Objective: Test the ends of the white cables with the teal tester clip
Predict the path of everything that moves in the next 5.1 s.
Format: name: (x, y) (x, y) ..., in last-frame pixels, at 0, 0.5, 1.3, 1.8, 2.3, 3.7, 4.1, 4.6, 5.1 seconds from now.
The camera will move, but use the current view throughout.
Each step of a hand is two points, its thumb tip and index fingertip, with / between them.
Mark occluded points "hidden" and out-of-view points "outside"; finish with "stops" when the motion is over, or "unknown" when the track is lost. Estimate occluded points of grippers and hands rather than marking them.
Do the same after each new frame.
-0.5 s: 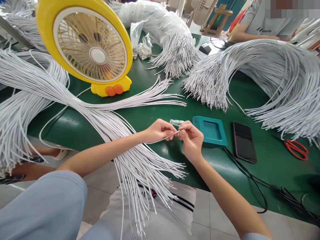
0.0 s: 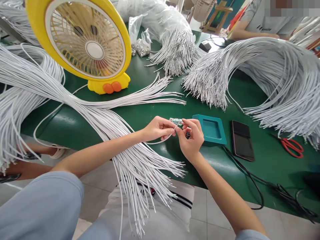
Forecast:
left hand: (178, 132)/(178, 132) (176, 133)/(173, 132) (178, 135)/(172, 132) (177, 133)/(172, 131) (177, 131)/(171, 130) (176, 136)/(174, 135) (177, 135)/(174, 133) (178, 134)/(176, 131) (177, 132)/(175, 131)
right hand: (178, 127)/(180, 120) (176, 128)/(176, 124) (177, 130)/(179, 134) (177, 127)/(177, 132) (176, 127)/(176, 132) (176, 127)/(180, 122) (178, 128)/(179, 122) (177, 125)/(180, 119) (179, 125)/(181, 118)

